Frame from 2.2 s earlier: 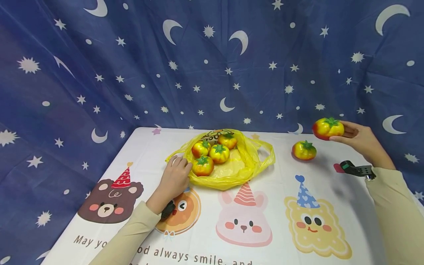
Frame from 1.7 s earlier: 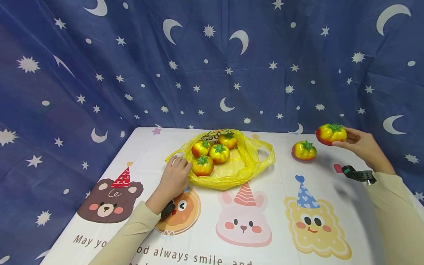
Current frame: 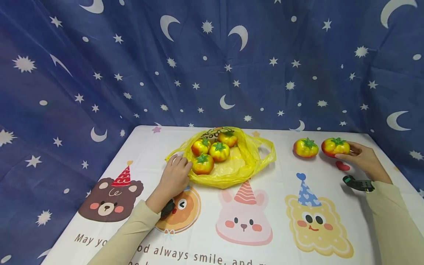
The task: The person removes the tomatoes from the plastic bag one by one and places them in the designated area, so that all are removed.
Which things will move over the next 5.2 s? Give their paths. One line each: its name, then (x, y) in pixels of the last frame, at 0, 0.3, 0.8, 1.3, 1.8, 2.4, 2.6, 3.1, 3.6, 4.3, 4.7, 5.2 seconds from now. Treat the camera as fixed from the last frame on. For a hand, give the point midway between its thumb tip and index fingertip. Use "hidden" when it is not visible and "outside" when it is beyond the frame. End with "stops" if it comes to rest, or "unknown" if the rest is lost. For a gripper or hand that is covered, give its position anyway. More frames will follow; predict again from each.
right hand: (340, 147) (339, 148) (339, 149) (341, 151) (339, 152) (339, 151) (339, 151) (339, 152) (340, 148) (353, 133) (334, 121) (290, 119)

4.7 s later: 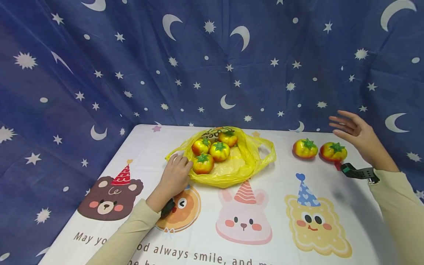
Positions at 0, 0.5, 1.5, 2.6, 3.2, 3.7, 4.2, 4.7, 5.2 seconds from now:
right hand: (334, 122) (290, 119) (231, 134) (222, 146) (223, 148) stops

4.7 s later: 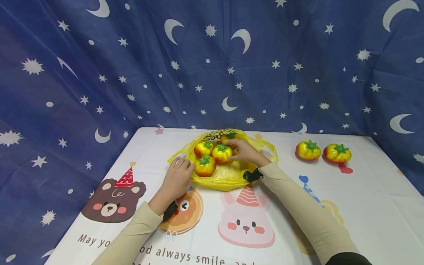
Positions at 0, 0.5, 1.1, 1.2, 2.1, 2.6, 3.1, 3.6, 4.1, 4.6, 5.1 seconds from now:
yellow-red tomato: (222, 153) (222, 153) (225, 155) (225, 155) (226, 155) (225, 156) (225, 155) (225, 156) (225, 156) (228, 153) (232, 149)
left hand: (190, 172) (190, 172) (190, 171) (190, 171) (180, 165) (180, 160) (182, 161) (185, 159) (185, 156) (185, 155) (185, 151)
right hand: (225, 152) (225, 153) (228, 154) (228, 154) (228, 155) (229, 154) (229, 154) (229, 154) (229, 155) (231, 152) (237, 148)

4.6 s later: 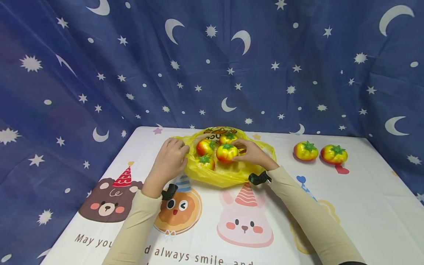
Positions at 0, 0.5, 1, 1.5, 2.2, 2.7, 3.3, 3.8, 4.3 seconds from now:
yellow-red tomato: (227, 153) (232, 149) (236, 144) (246, 141) (266, 141) (273, 140) (280, 137) (295, 137) (315, 141)
yellow plastic bag: (226, 166) (226, 162) (226, 160) (226, 159) stops
left hand: (184, 154) (185, 151) (184, 152) (182, 151) (185, 161) (174, 150) (179, 148) (181, 148) (178, 146)
right hand: (230, 152) (236, 148) (241, 144) (251, 141) (270, 142) (278, 141) (288, 137) (302, 138) (323, 142)

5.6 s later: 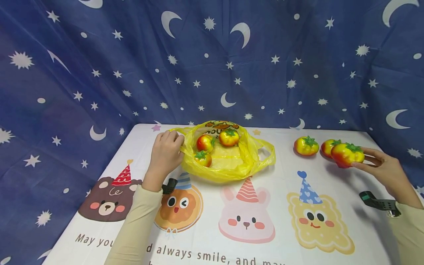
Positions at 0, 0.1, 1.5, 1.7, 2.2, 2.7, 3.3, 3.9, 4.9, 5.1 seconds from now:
yellow-red tomato: (347, 155) (348, 156) (352, 166) (352, 167) (353, 169) (354, 171) (358, 172) stops
left hand: (177, 145) (177, 145) (177, 144) (177, 144) (176, 144) (176, 145) (177, 146) (175, 149) (181, 152) (176, 148)
right hand: (354, 155) (355, 157) (364, 166) (363, 167) (364, 167) (360, 165) (361, 162) (354, 152) (283, 135) (272, 134)

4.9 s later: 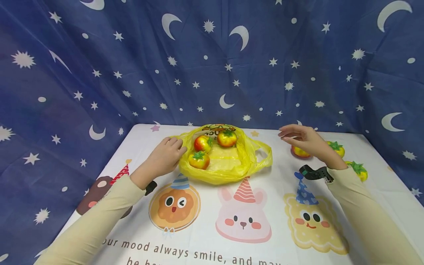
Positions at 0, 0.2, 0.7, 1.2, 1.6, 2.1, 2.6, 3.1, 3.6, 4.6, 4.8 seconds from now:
yellow plastic bag: (222, 156) (221, 155) (221, 154) (221, 156) (221, 157) (220, 159) (220, 161) (220, 164) stops
left hand: (180, 152) (175, 148) (166, 142) (175, 147) (177, 152) (177, 155) (176, 156) (176, 155) (176, 155) (173, 154) (172, 155)
right hand: (280, 136) (270, 135) (256, 133) (234, 134) (215, 141) (199, 149) (198, 153) (199, 156) (199, 157) stops

